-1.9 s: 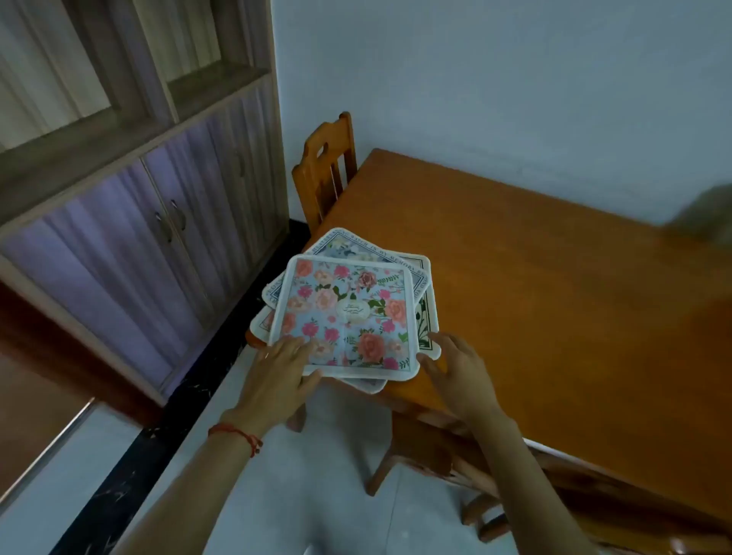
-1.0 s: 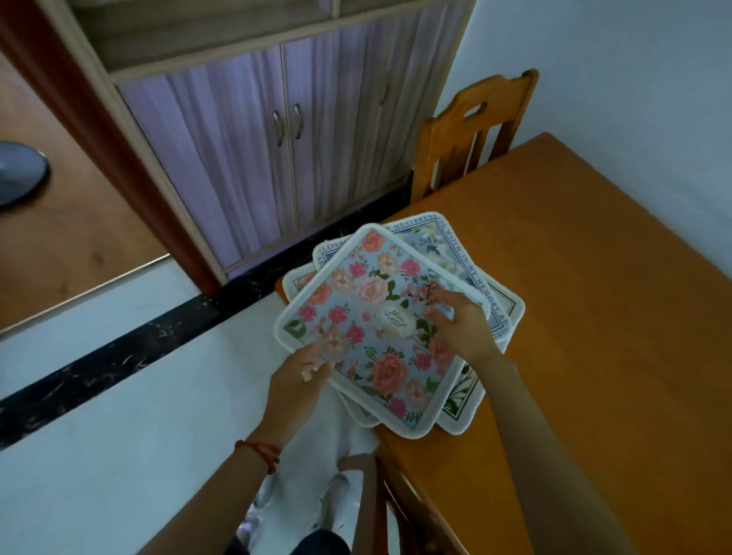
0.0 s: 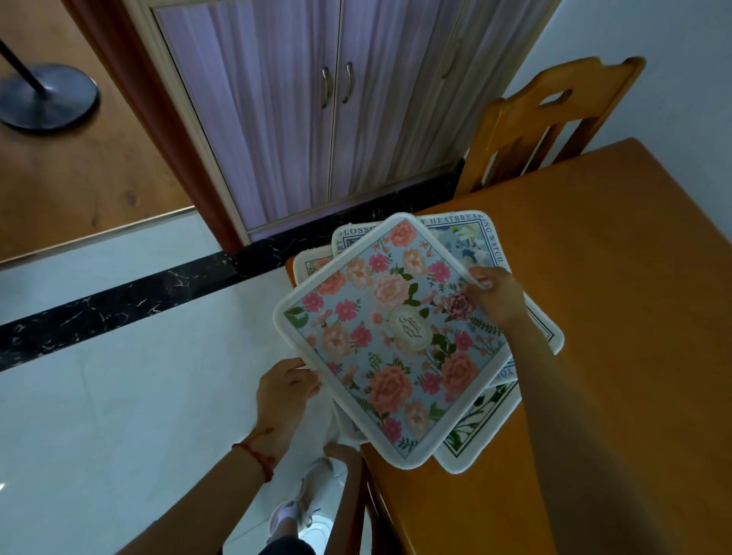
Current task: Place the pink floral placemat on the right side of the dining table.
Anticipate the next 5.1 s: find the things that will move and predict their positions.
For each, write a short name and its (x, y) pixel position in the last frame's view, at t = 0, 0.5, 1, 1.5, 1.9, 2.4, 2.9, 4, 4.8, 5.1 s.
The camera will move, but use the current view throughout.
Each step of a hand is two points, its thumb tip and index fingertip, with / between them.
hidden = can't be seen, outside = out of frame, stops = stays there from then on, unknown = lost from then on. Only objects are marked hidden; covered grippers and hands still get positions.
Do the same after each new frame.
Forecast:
pink floral placemat: (403, 332) (390, 342) (383, 354) (384, 366) (390, 379) (416, 431) outside outside hidden hidden
left hand: (319, 381)/(313, 367) (298, 360)/(296, 342) (300, 374)/(296, 357) (300, 361)/(293, 350) (318, 342)/(315, 324) (353, 328)/(367, 311) (435, 413)/(451, 390) outside outside outside
right hand: (466, 283)/(470, 272) (461, 305)/(468, 292) (457, 320)/(461, 311) (467, 347)/(471, 346) (486, 398)/(493, 401) (516, 508)/(521, 520) outside outside unknown

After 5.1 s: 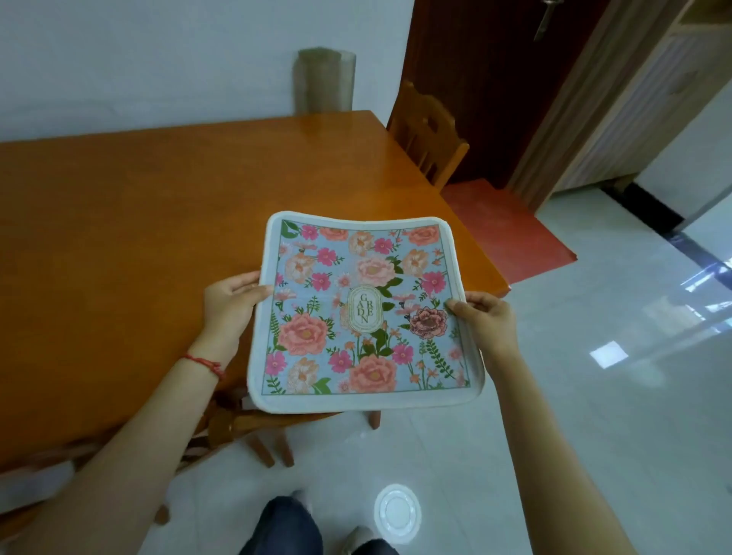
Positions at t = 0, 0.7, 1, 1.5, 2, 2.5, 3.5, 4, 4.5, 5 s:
pink floral placemat: (364, 309) (334, 255) (314, 257) (302, 271) stops
left hand: (272, 286)/(265, 271) (259, 246)/(254, 237) (245, 254)/(239, 248) (239, 270)/(233, 264) (239, 274)/(230, 271) (239, 278)/(235, 276) (236, 279)/(231, 276) (236, 277)/(230, 275) (249, 287)/(237, 274) (247, 309)/(222, 297)
right hand: (449, 300)/(452, 301) (397, 241)/(402, 243) (373, 240)/(377, 241) (355, 255)/(359, 254) (356, 255)/(358, 254) (358, 258)/(359, 258) (355, 258)/(358, 257) (362, 255)/(368, 255) (331, 258)/(334, 251) (316, 272)/(315, 259)

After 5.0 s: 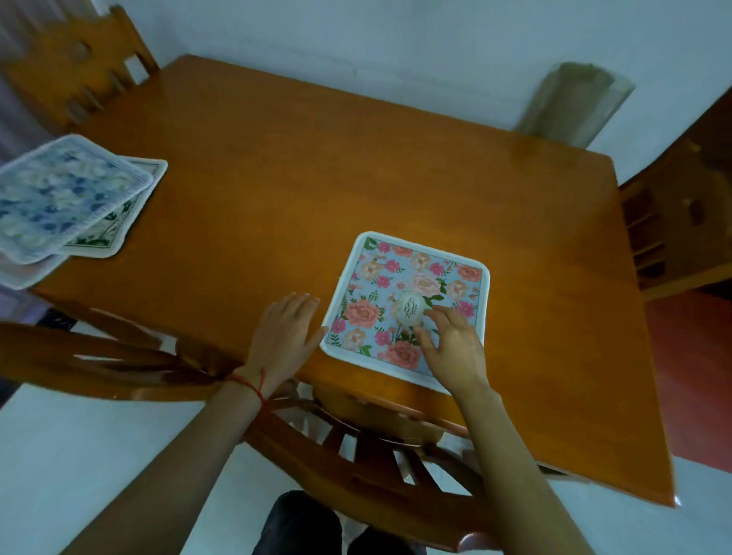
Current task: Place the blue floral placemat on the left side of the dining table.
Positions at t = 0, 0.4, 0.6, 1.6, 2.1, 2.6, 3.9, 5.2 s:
left hand: (328, 323)/(317, 295) (293, 367)/(273, 334) (263, 399)/(240, 372) outside outside outside outside outside
right hand: (417, 327)/(427, 309) (396, 362)/(403, 339) (377, 378)/(385, 352) outside outside outside outside outside

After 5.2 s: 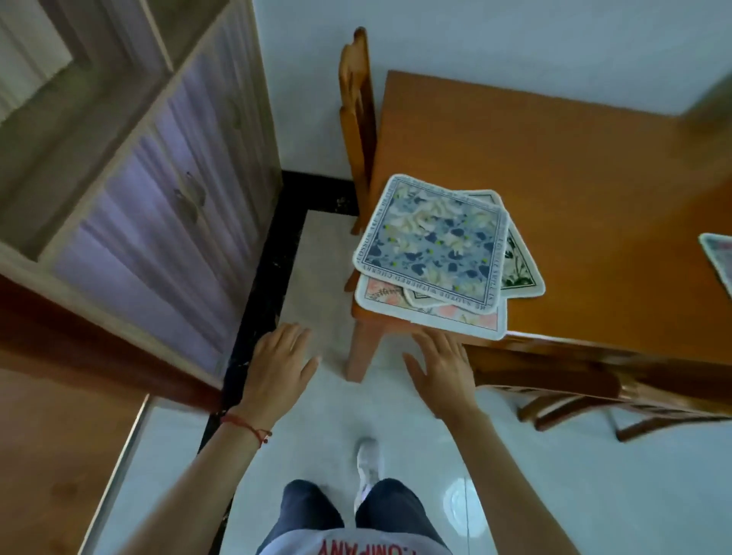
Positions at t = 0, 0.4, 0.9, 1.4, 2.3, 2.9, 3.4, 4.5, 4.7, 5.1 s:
blue floral placemat: (436, 240) (436, 240) (436, 240) (431, 241) (430, 250) (431, 248) (424, 254) (411, 340) (410, 360) (398, 409)
left hand: (315, 354)/(307, 334) (363, 299)/(352, 286) (385, 247)/(372, 243) (388, 216)/(384, 208) (384, 216)/(380, 211) (384, 215)/(381, 210) (374, 218)/(373, 211) (349, 300)/(347, 291) (350, 314)/(348, 305) (353, 341)/(356, 332)
right hand: (408, 353)/(415, 341) (455, 309)/(461, 304) (464, 270)/(472, 268) (474, 253)/(486, 251) (497, 251)/(504, 254) (497, 254)/(496, 259) (493, 264)/(494, 265) (493, 369)/(493, 370) (492, 400)/(491, 400) (468, 489)/(467, 487)

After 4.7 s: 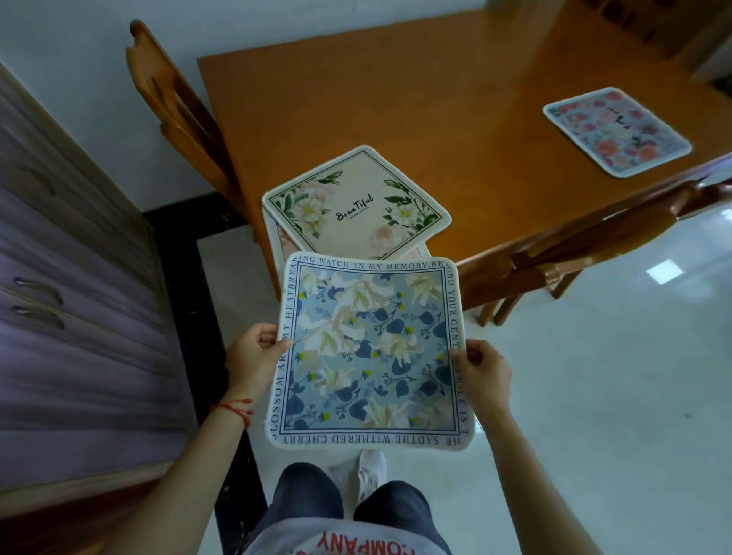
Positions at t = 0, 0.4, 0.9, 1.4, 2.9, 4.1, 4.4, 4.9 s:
blue floral placemat: (369, 348) (379, 404) (472, 486) outside outside outside outside outside
left hand: (290, 340)/(283, 333) (306, 365)/(305, 355) (410, 404)/(411, 394) (553, 467)/(552, 452) outside outside outside outside
right hand: (454, 345)/(454, 345) (472, 435)/(470, 434) outside outside outside outside outside outside

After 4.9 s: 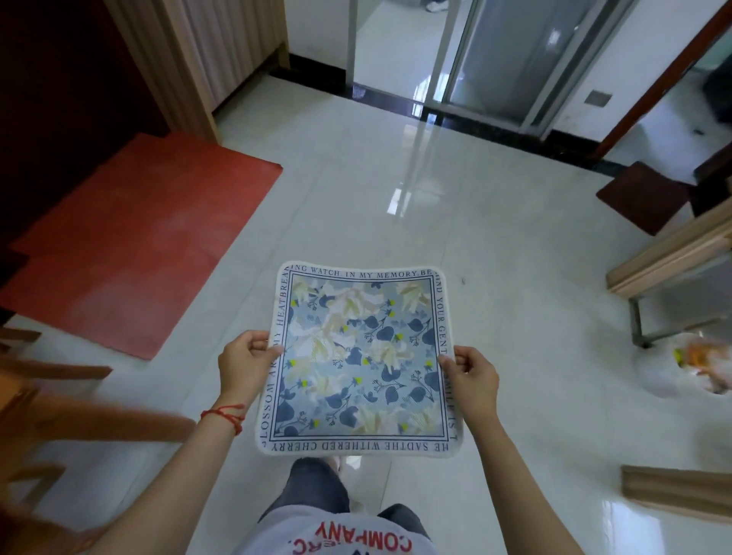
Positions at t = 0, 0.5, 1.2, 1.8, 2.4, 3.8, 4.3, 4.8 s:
blue floral placemat: (359, 356) (294, 256) (186, 188) (66, 134) outside outside outside outside
left hand: (282, 345)/(271, 336) (221, 267)/(211, 263) (125, 231)/(115, 228) outside outside outside outside outside
right hand: (442, 356)/(444, 352) (363, 239)/(365, 237) (234, 150)/(234, 145) (117, 95)/(119, 96) outside outside outside outside

